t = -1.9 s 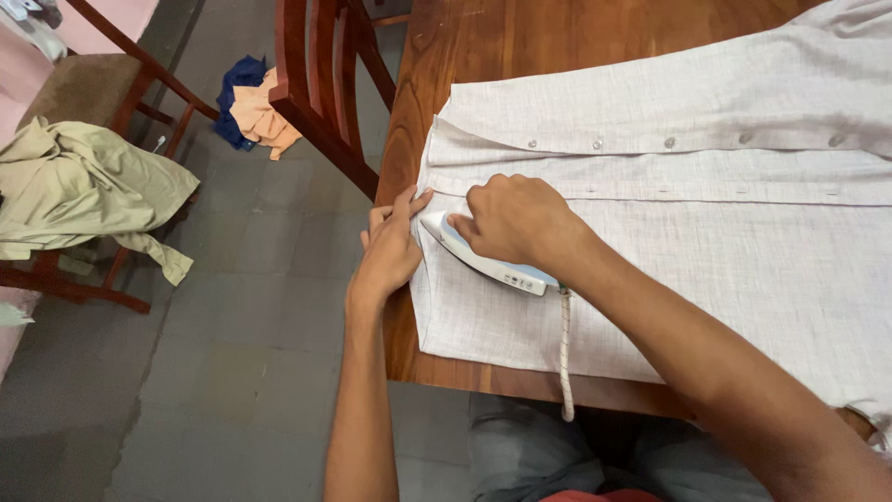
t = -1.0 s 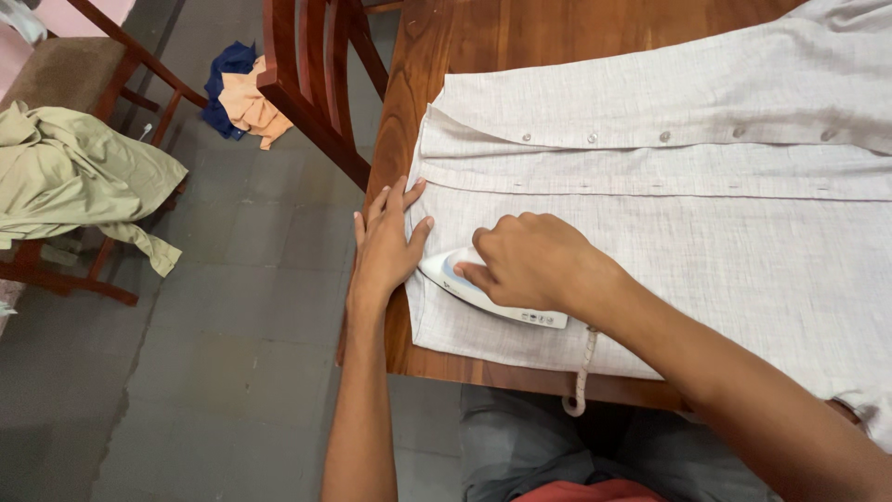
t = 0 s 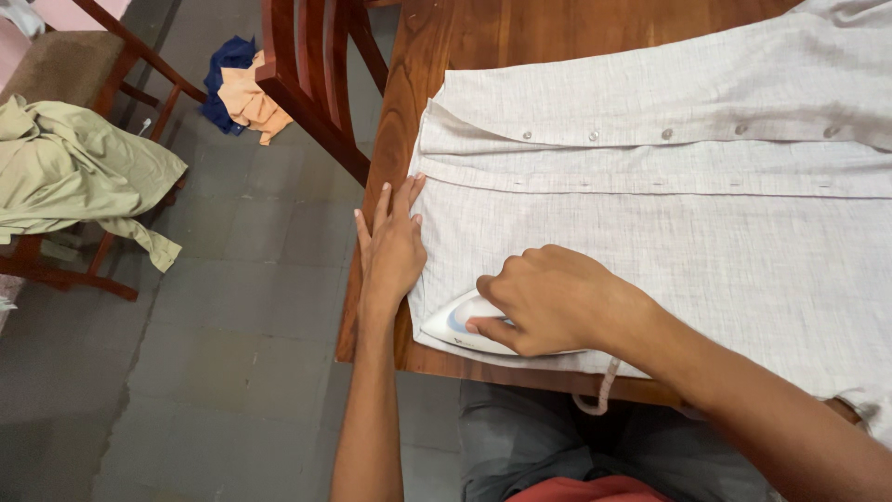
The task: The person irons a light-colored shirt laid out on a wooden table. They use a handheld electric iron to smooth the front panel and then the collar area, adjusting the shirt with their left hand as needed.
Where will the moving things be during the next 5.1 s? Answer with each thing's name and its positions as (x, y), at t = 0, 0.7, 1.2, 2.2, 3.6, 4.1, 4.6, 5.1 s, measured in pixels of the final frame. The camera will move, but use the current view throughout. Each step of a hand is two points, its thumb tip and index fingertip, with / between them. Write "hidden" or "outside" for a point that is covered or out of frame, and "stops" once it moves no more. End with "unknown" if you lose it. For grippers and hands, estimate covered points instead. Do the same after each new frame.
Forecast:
white and blue electric iron: (502, 323) (499, 322) (517, 307) (534, 274) (683, 273) (740, 278) (783, 282) (781, 284)
left hand: (412, 219)/(416, 175) (438, 205)/(415, 168) (426, 208)/(413, 172) (472, 237)/(457, 182) (518, 242)/(489, 194) stops
right hand: (473, 326)/(521, 311) (471, 320)/(521, 309) (474, 290)/(528, 296) (498, 234)/(544, 261) (665, 215)/(707, 281) (734, 217)/(763, 291) (786, 220)/(820, 290) (777, 223)/(820, 297)

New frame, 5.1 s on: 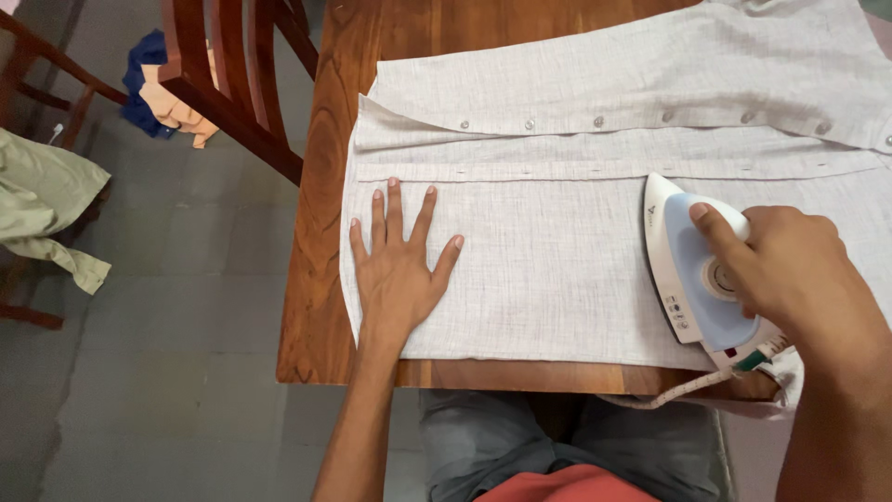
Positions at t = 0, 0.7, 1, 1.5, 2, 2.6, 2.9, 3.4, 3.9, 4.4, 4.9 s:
white and blue electric iron: (707, 271) (555, 287) (550, 288) (610, 302) (663, 270) (693, 278) (717, 278) (749, 268) (774, 264) (789, 266) (800, 263)
right hand: (700, 213)/(740, 282) (532, 239)/(579, 282) (528, 243)/(573, 290) (592, 252)/(640, 293) (653, 216)/(691, 283) (689, 219)/(724, 293) (715, 223)/(747, 298) (754, 214)/(782, 284) (786, 207)/(807, 273) (798, 208)/(815, 266) (815, 206)/(826, 262)

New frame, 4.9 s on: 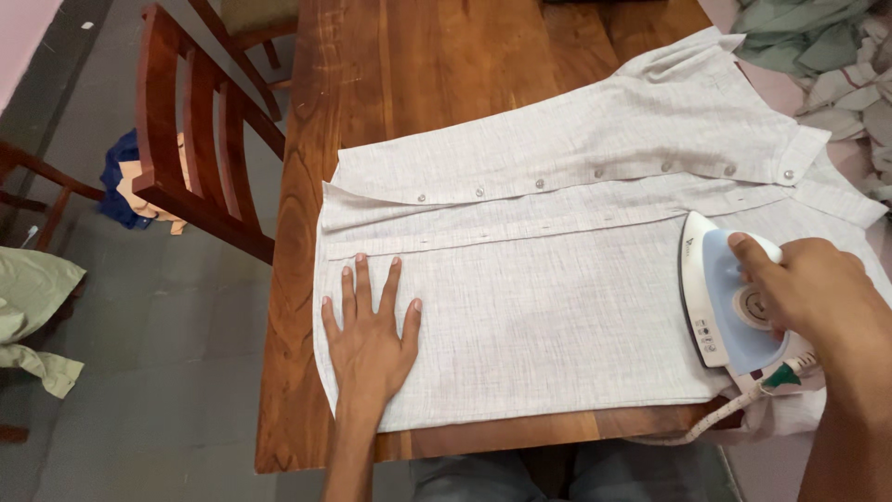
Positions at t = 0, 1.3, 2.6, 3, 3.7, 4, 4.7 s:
white and blue electric iron: (739, 297) (764, 288) (766, 288) (776, 291) (808, 267) (813, 267) (787, 279)
left hand: (417, 305)/(395, 262) (414, 309)/(391, 267) (468, 305)/(422, 263) (671, 321)/(633, 251) (667, 312)/(628, 246) (665, 314)/(627, 247) (659, 312)/(624, 246)
right hand: (739, 245)/(761, 293) (768, 232)/(798, 293) (764, 228)/(792, 293) (774, 235)/(802, 305) (814, 212)/(843, 268) (816, 215)/(848, 271) (776, 232)/(815, 280)

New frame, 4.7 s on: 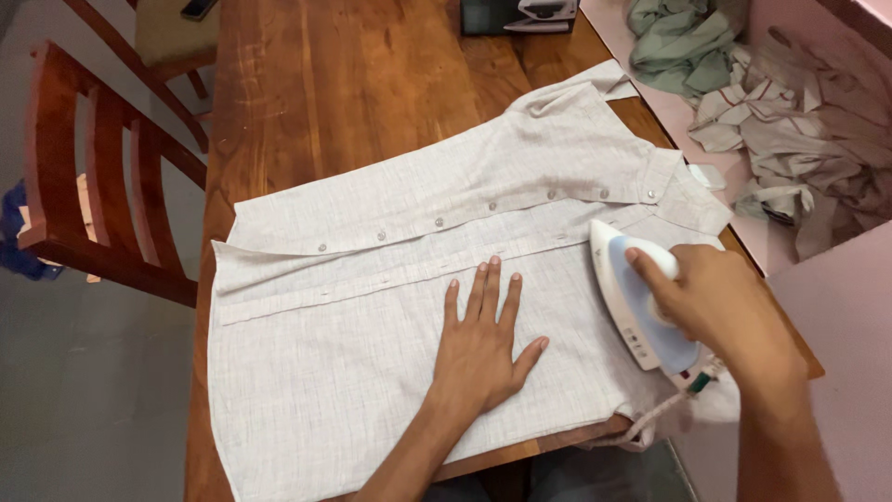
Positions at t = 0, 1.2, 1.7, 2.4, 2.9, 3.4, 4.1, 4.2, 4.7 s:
white and blue electric iron: (648, 300) (635, 306) (665, 290) (674, 284) (673, 284) (670, 286) (657, 298) (657, 294) (663, 294)
left hand: (544, 338)/(512, 276) (541, 341)/(508, 276) (540, 339)/(508, 277) (540, 339)/(509, 278) (541, 338)/(509, 278) (541, 337)/(509, 277) (538, 338)/(506, 277) (534, 341)/(505, 276) (462, 344)/(420, 281)
right hand: (634, 258)/(673, 299) (621, 260)/(664, 302) (661, 243)/(702, 279) (669, 235)/(697, 288) (673, 233)/(703, 288) (669, 237)/(703, 293) (641, 252)/(680, 289) (648, 248)/(686, 288) (656, 245)/(691, 278)

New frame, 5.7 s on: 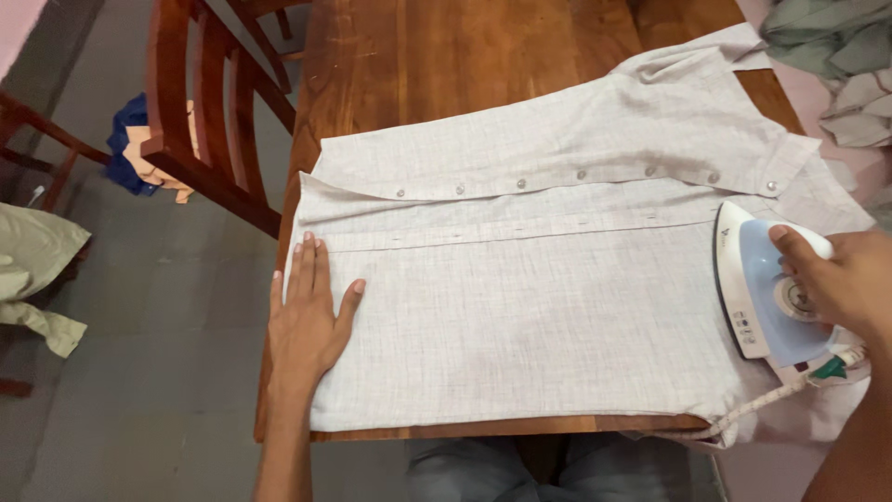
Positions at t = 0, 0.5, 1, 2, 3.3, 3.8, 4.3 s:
white and blue electric iron: (776, 289) (774, 292) (562, 307) (368, 300) (413, 307) (455, 312) (490, 317)
left hand: (359, 283)/(315, 242) (361, 285)/(314, 245) (346, 283)/(294, 241) (312, 300)/(269, 246) (343, 285)/(324, 246) stops
right hand: (773, 230)/(794, 277) (773, 240)/(790, 284) (541, 267)/(590, 306) (320, 267)/(367, 281) (371, 259)/(415, 280) (421, 266)/(469, 304) (460, 274)/(505, 319)

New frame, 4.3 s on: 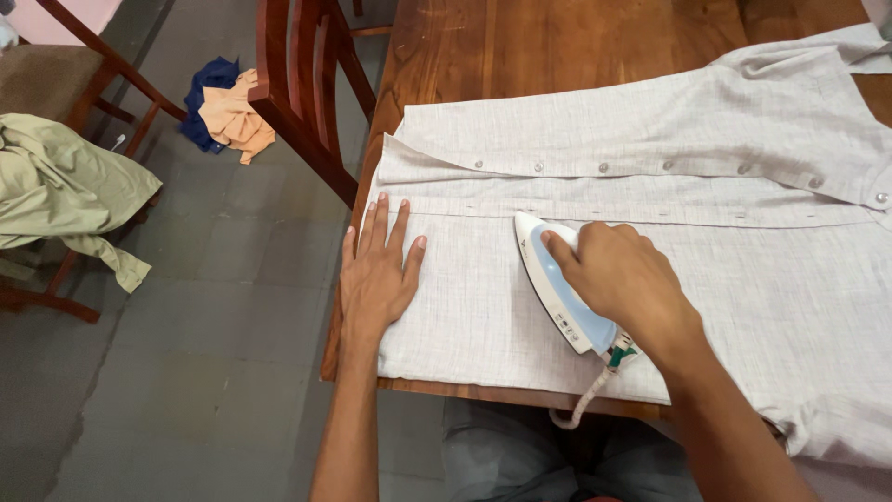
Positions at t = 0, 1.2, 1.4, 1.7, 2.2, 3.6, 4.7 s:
white and blue electric iron: (574, 284) (578, 275) (601, 280) (639, 287) (708, 290) (873, 300) (838, 301)
right hand: (548, 238)/(589, 289) (554, 229)/(592, 279) (576, 235)/(617, 285) (617, 234)/(661, 286) (704, 239)/(738, 306) (891, 246)/outside (851, 247)/(855, 292)

